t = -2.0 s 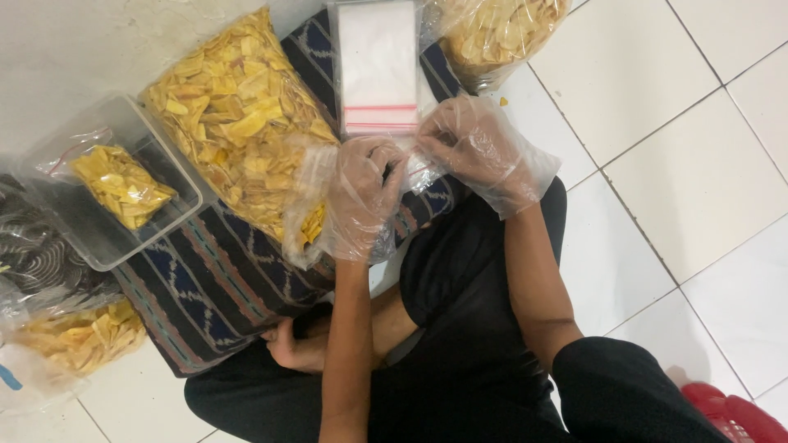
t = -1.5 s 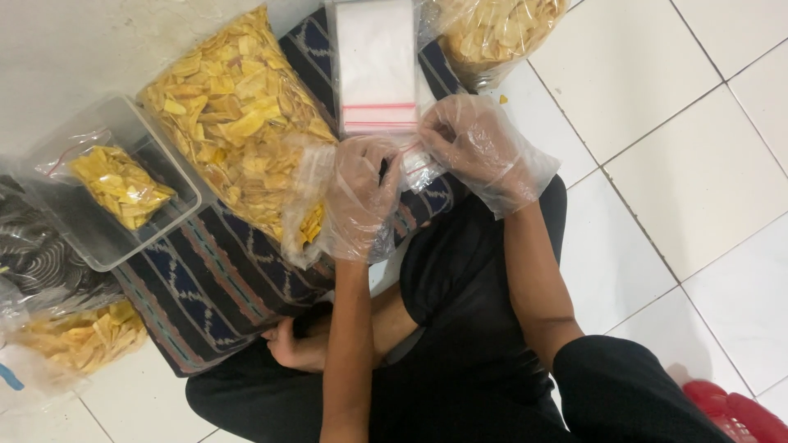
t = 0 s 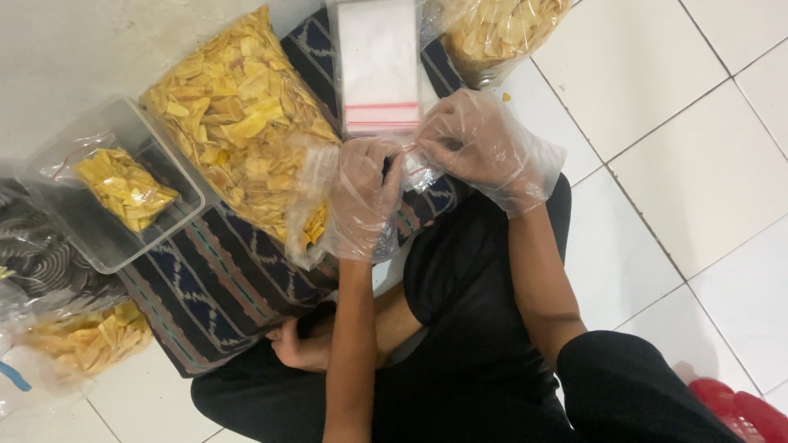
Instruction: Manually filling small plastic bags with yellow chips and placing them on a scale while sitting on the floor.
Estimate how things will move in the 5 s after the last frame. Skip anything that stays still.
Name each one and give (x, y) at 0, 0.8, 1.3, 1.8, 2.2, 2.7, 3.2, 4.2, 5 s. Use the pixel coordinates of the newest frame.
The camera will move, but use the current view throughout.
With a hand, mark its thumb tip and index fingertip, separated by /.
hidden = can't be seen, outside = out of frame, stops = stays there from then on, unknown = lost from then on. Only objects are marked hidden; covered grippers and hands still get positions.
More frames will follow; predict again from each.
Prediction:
small clear zip bag with red seal: (420, 162) (416, 162) (415, 160) (420, 160) (417, 162) (413, 161) (423, 156) (425, 134) (494, 80)
left hand: (402, 150)/(392, 158) (393, 153)/(386, 160) (398, 146)/(387, 155) (408, 148)/(393, 155) (374, 171)/(370, 187) (378, 169)/(370, 164) (406, 150)/(391, 119) (396, 150)/(384, 118) (416, 163)/(412, 129)
right hand: (411, 143)/(422, 152) (414, 146)/(413, 145) (406, 148)/(410, 148) (415, 126)/(437, 138) (412, 133)/(433, 141) (427, 132)/(444, 136) (437, 121)/(442, 139) (466, 85)/(464, 95) (557, 75)/(546, 80)

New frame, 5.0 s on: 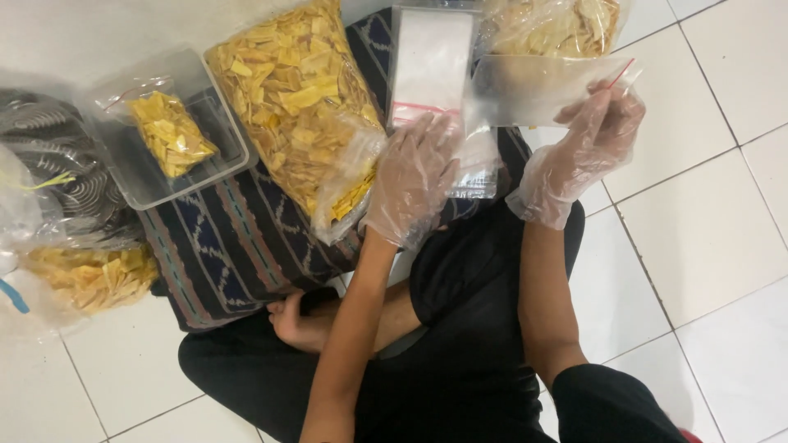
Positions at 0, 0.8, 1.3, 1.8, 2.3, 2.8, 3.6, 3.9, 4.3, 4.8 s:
small clear zip bag with red seal: (552, 91) (420, 148) (312, 135) (309, 171) (299, 184) (314, 202) (328, 192) (329, 203) (293, 235) (275, 231)
left hand: (458, 158)/(462, 126) (363, 220)/(368, 203) (313, 188)/(313, 188) (303, 207)/(300, 235) (313, 225)/(314, 256) (335, 228)/(272, 184) (314, 202)/(306, 190) (364, 221)/(342, 177) (323, 233)/(243, 192) (321, 236)/(234, 177)
right hand: (612, 95)/(600, 99) (409, 168)/(399, 136) (318, 191)/(304, 177) (316, 183)/(341, 194) (295, 187)/(311, 161) (294, 206)/(301, 190) (335, 194)/(347, 208) (330, 218)/(343, 206) (347, 234)/(346, 220) (334, 216)/(348, 210)

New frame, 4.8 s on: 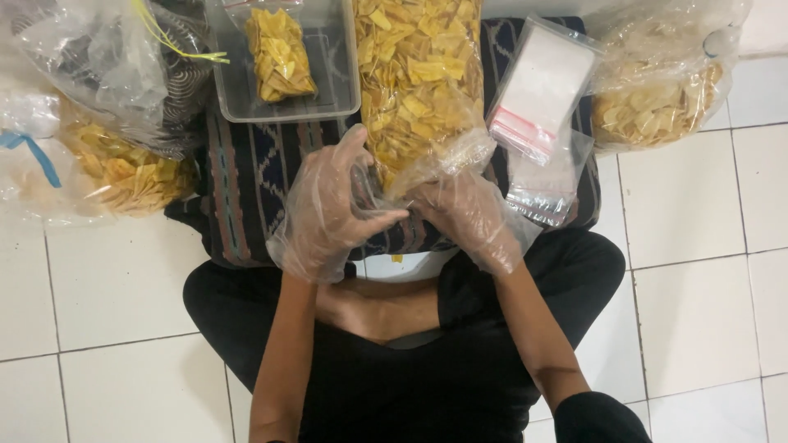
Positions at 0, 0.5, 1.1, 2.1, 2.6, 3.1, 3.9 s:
small clear zip bag with red seal: (373, 193) (359, 183) (366, 214) (392, 222) (394, 222) (405, 229) (392, 199)
left hand: (410, 213)/(360, 127) (378, 186)/(364, 135) (395, 200)/(380, 191) (376, 235)/(385, 203) (406, 222)/(398, 178) (426, 226)/(419, 197) (414, 195)/(386, 158)
right hand: (409, 198)/(425, 196) (406, 175)/(427, 199) (404, 210)/(427, 203) (429, 229)/(429, 238) (395, 223)/(396, 226) (440, 186)/(450, 190) (416, 166)/(431, 158)

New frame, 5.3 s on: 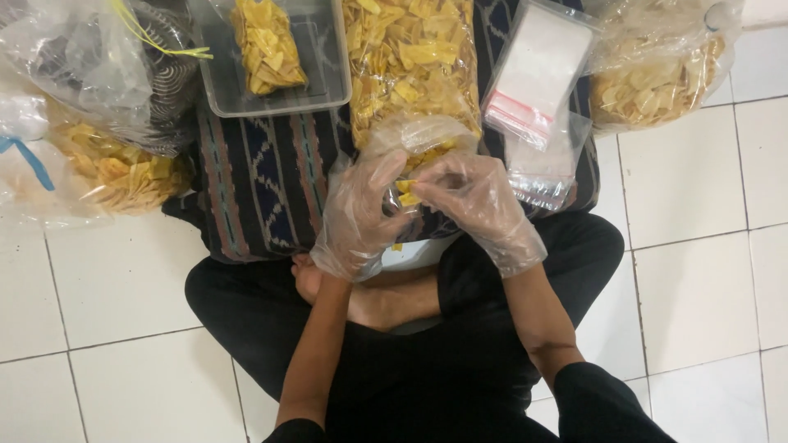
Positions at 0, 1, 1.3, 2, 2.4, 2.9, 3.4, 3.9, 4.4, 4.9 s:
small clear zip bag with red seal: (396, 201) (405, 216) (404, 220) (395, 220) (395, 210) (387, 202) (383, 204) (387, 211) (398, 210) (399, 209)
left hand: (421, 198)/(401, 157) (414, 214)/(409, 184) (393, 205)/(389, 185) (412, 211)/(389, 177) (398, 194)/(396, 182) (395, 192)/(388, 161) (395, 190)/(385, 162) (404, 194)/(394, 161) (410, 194)/(397, 160) (412, 194)/(396, 157)
right hand: (404, 191)/(410, 182) (405, 220)/(402, 211) (409, 221)/(411, 222) (389, 231)/(385, 219) (400, 218)/(389, 220) (394, 184)/(403, 159) (395, 184)/(399, 167) (402, 169)/(400, 166) (412, 154)/(438, 164) (416, 159)/(431, 151)

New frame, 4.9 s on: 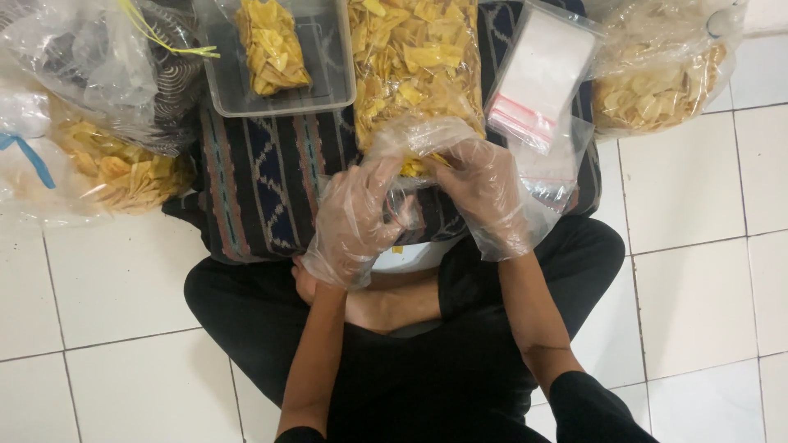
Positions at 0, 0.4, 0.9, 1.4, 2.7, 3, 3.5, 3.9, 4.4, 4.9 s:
small clear zip bag with red seal: (400, 209) (401, 208) (398, 211) (394, 207) (390, 211) (386, 213) (386, 207) (390, 208) (390, 206) (387, 198)
pinch of yellow chips: hidden (427, 162) (429, 163) (422, 185) hidden hidden hidden hidden hidden hidden
left hand: (413, 194)/(398, 156) (415, 195)/(399, 158) (415, 197)/(399, 165) (407, 197)/(391, 161) (396, 212)/(400, 161) (400, 216)/(398, 161) (403, 203)/(401, 171) (392, 205)/(393, 185) (393, 200)/(391, 187) (393, 198)/(389, 187)
right hand: (418, 159)/(433, 151) (419, 160)/(433, 149) (419, 158)/(435, 150) (413, 181)/(424, 169) (420, 232)/(417, 223) (401, 230)/(399, 219) (407, 213)/(413, 216) (389, 196)/(392, 202) stops

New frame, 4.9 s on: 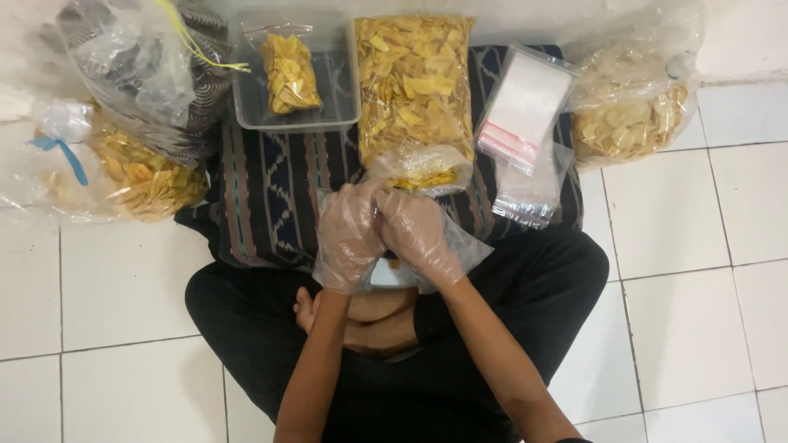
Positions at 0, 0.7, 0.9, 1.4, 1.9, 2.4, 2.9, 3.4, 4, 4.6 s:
small clear zip bag with red seal: (378, 212) (382, 217) (383, 212) (379, 212) (381, 201) (390, 202) (395, 197) stops
left hand: (383, 211)/(379, 200) (387, 213)/(382, 201) (397, 205)/(392, 195) (401, 237)/(414, 174) (409, 227)/(402, 172) (404, 191)/(394, 182) (397, 183)/(402, 155) (393, 180)/(397, 152) (397, 181)/(399, 152) (398, 174)/(401, 147)
right hand: (383, 207)/(381, 212) (381, 211)/(384, 221) (383, 206)/(391, 222) (398, 216)/(390, 208) (405, 198)/(396, 189) (409, 195)/(416, 187) (403, 159)/(399, 132) (404, 174)/(417, 133) (402, 165)/(430, 148) (407, 158)/(408, 144)

